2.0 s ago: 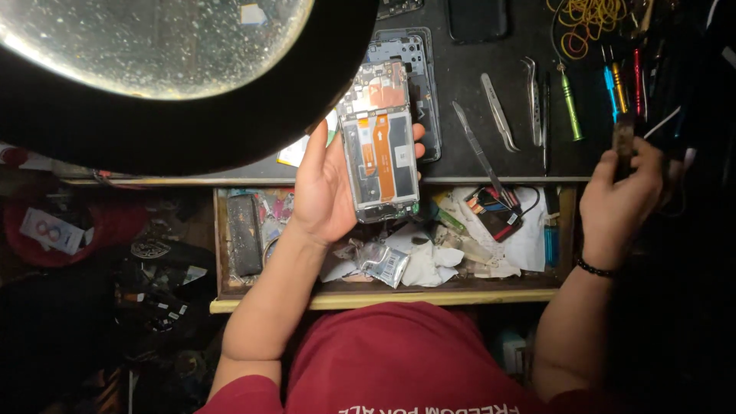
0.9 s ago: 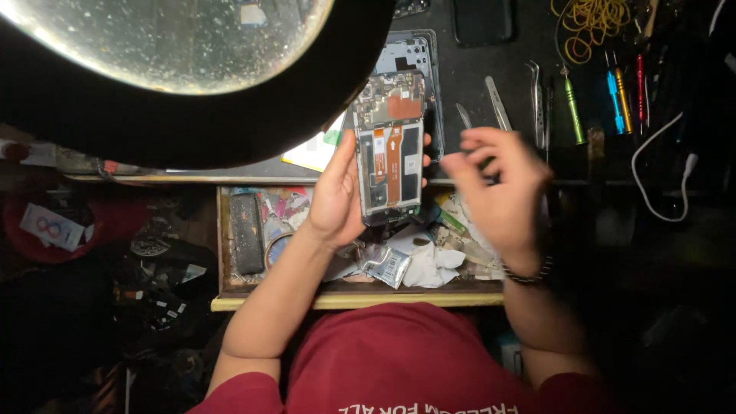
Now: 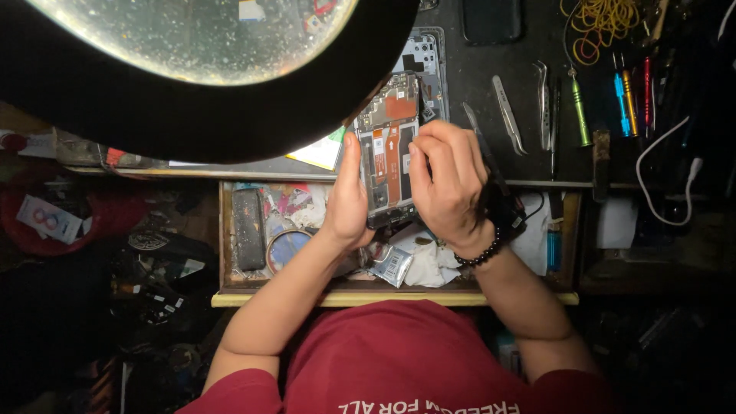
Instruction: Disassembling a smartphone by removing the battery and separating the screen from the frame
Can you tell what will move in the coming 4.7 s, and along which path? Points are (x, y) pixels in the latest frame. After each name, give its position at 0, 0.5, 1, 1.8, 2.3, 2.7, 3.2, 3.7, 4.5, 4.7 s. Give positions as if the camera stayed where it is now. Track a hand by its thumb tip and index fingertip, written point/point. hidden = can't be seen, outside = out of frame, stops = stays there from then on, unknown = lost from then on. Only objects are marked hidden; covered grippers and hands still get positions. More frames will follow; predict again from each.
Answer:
metal scalpel: (486, 152) (486, 152) (486, 152) (486, 152) (486, 152) (486, 156) (516, 165) (439, 201) (422, 193) (428, 188)
left hand: (349, 135)/(399, 126) (355, 140)/(367, 118) (345, 150)/(358, 135) (366, 133)/(413, 131) (345, 125)/(422, 131) (342, 127)/(419, 132) (344, 128)/(418, 128) (346, 130)/(413, 125) (347, 135)/(394, 127) (347, 131)/(393, 125)
right hand: (415, 138)/(415, 143) (411, 142)/(411, 142) (411, 146)/(414, 148) (586, 113)/(579, 113) (485, 153)/(494, 156) (491, 152)/(499, 153) (529, 169)/(514, 157) (424, 187)/(417, 154) (404, 155)/(395, 140) (411, 152)/(402, 144)

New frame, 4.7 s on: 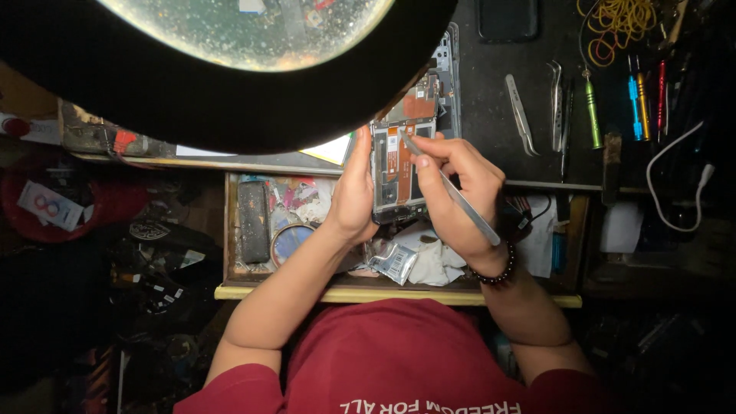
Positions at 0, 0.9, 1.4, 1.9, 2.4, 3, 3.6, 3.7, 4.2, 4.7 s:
metal scalpel: (452, 191) (425, 205) (426, 211) (424, 218) (423, 228) (425, 241) (435, 245) (435, 245) (450, 240) (436, 198)
left hand: (356, 128)/(403, 123) (361, 130)/(411, 130) (366, 128)/(421, 133) (368, 133)/(423, 134) (364, 131)/(422, 132) (364, 132)/(424, 137) (363, 129)/(425, 137) (364, 131)/(423, 138) (369, 131)/(428, 139) (363, 133)/(404, 140)
right hand: (424, 151)/(416, 142) (409, 159)/(403, 156) (408, 167)/(406, 169) (409, 174)/(404, 176) (408, 183)/(405, 183) (410, 193)/(403, 189) (411, 199)/(405, 195) (411, 198)/(405, 195) (417, 197)/(408, 197) (413, 157)/(403, 159)

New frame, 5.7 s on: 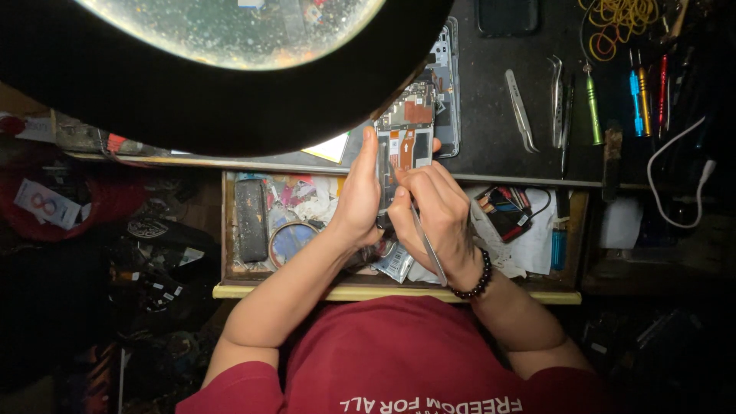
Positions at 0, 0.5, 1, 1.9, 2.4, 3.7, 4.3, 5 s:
opened smartphone frame with orange flex cables: (406, 149) (406, 148) (406, 151) (413, 155) (415, 157) (416, 149) (413, 146) (391, 142)
metal scalpel: (420, 229) (426, 243) (434, 252) (482, 192) (477, 129) (475, 159) (444, 161) (420, 247)
left hand: (369, 131)/(426, 136) (368, 129)/(428, 138) (368, 130)/(428, 140) (377, 126)/(440, 143) (382, 128)/(447, 154) (387, 134)/(423, 152) (377, 146)/(414, 150) (351, 119)/(413, 120)
right hand: (400, 183)/(398, 187) (404, 193)/(397, 192) (407, 202)/(400, 203) (484, 199)/(455, 179) (455, 124)/(439, 124) (406, 152)/(419, 150) (406, 151)/(403, 150) (392, 225)/(389, 230)

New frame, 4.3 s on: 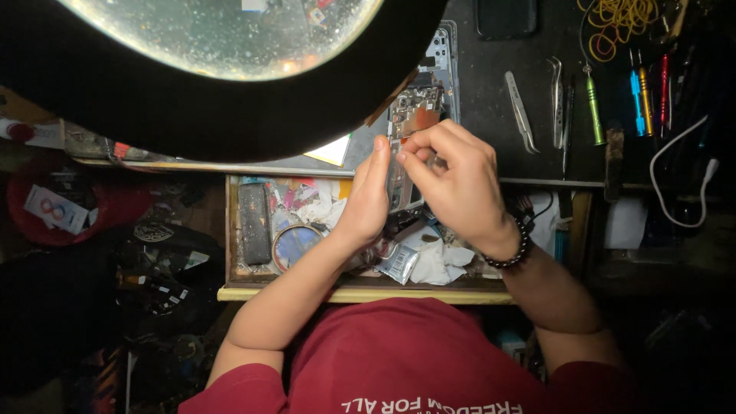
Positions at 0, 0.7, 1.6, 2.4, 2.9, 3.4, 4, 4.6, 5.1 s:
opened smartphone frame with orange flex cables: (413, 149) (390, 147) (401, 159) (414, 170) (404, 152) (404, 151) (404, 153) (403, 149) (400, 145)
metal scalpel: (443, 164) (419, 250) (454, 195) (493, 137) (512, 110) (496, 131) stops
left hand: (377, 150)/(414, 153) (351, 124)/(412, 124) (372, 126)/(427, 142) (412, 153)/(436, 178) (364, 124)/(430, 129) (367, 126)/(429, 128) (368, 124)/(430, 128) (365, 131)/(426, 126) (361, 134)/(435, 124)
right hand: (406, 155)/(402, 154) (391, 228)/(388, 233) (475, 170)/(465, 179) (469, 156)/(465, 137) (517, 112)/(510, 101) (497, 114)/(495, 108) (492, 116)/(492, 114) (489, 120)/(493, 123) (426, 184)/(422, 200)

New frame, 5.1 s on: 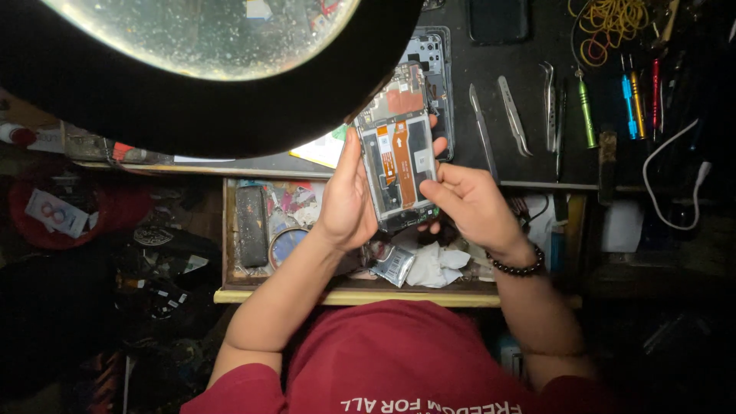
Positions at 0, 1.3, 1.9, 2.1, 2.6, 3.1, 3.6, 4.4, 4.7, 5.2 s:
opened smartphone frame with orange flex cables: (394, 147) (457, 155) (458, 149) (429, 133) (408, 134) (422, 135) (420, 136) (427, 133) (435, 143) (417, 130)
left hand: (355, 137)/(428, 127) (286, 100)/(301, 95) (340, 87)/(372, 83) (344, 88)/(381, 86) (371, 90)/(443, 105) (381, 120)/(428, 110) (387, 135)/(433, 112) (389, 127)/(440, 110) (397, 111)/(457, 107) (369, 85)/(460, 112)
right hand: (420, 186)/(416, 202) (478, 196)/(478, 215) (472, 190)/(471, 211) (443, 177)/(439, 200) (472, 126)/(476, 132) (424, 133)/(426, 132) (421, 142)/(427, 136) (430, 140)/(435, 135) (435, 140)/(433, 125) (446, 192)/(444, 186)

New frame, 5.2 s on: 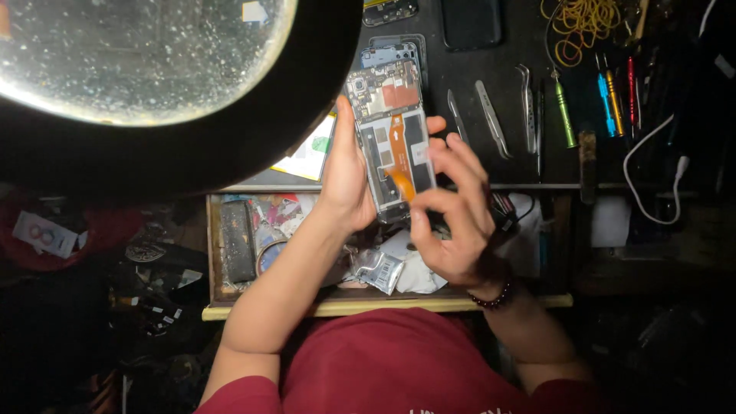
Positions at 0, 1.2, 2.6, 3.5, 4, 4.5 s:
opened smartphone frame with orange flex cables: (391, 141) (408, 128) (402, 118) (417, 116) (401, 125) (375, 143)
left hand: (341, 99)/(433, 121) (368, 100)/(438, 100) (414, 154)/(417, 104) (415, 139)/(413, 90) (362, 115)/(404, 123) (350, 104)/(397, 86)
right hand: (420, 203)/(418, 197) (410, 195)/(420, 164) (415, 192)/(422, 154) (427, 187)/(427, 147) (429, 186)/(420, 152) (371, 193)/(408, 144)

